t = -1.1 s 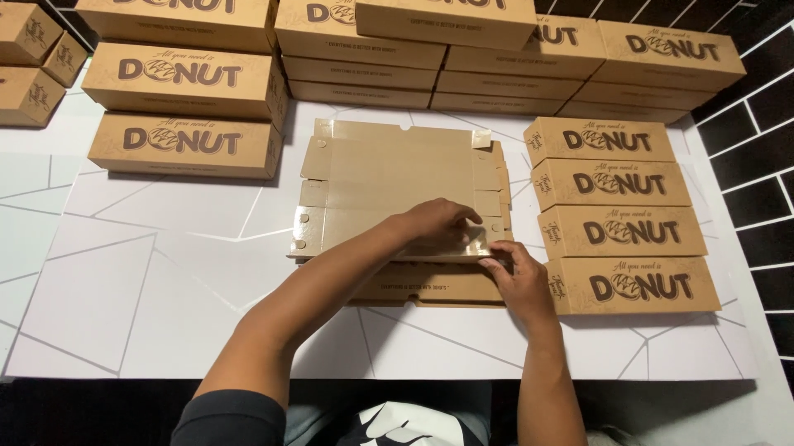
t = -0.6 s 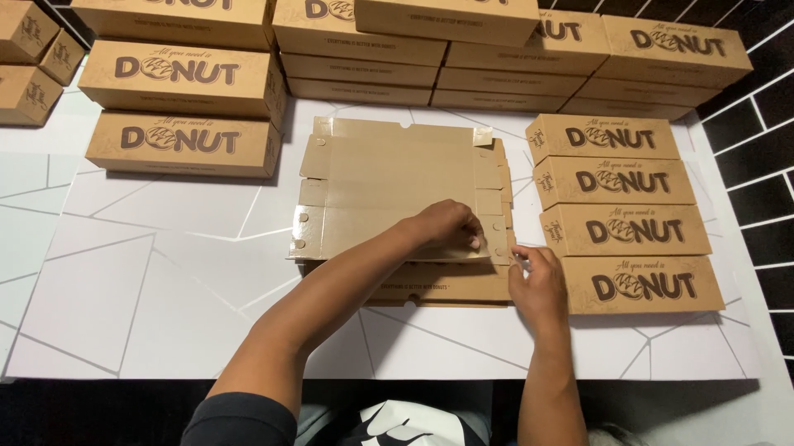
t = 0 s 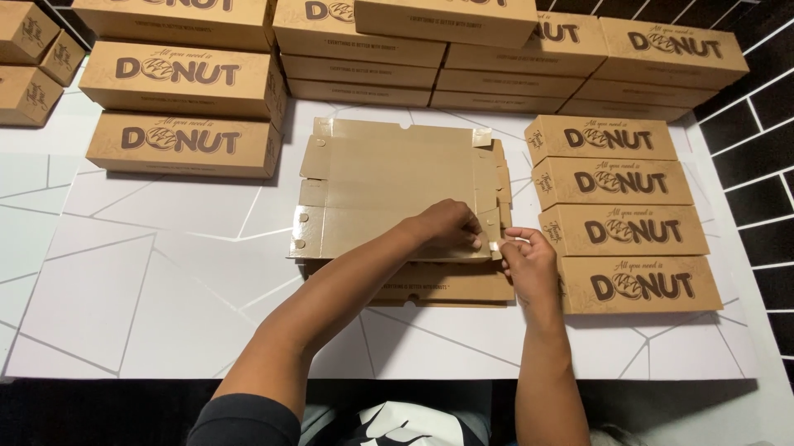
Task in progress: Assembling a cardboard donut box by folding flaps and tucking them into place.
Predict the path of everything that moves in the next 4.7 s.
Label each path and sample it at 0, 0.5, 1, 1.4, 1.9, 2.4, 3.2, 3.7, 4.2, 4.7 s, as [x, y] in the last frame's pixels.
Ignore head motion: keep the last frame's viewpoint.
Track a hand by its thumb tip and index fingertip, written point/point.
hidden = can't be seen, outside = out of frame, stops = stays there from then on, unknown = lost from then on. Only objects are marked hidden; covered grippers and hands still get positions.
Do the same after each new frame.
left hand: [477, 242]/[478, 237] [477, 241]/[477, 238] [478, 236]/[471, 232] [473, 237]/[468, 235] [476, 235]/[471, 233] [465, 237]/[472, 236] [480, 249]/[489, 225] [482, 247]/[488, 223] [487, 251]/[488, 204] [487, 250]/[483, 211]
right hand: [501, 247]/[507, 235] [495, 242]/[503, 235] [480, 248]/[485, 243] [472, 263]/[475, 248] [487, 248]/[491, 239] [491, 246]/[491, 249] [486, 267]/[488, 246] [482, 245]/[481, 251] [490, 248]/[489, 249] [492, 244]/[483, 249]

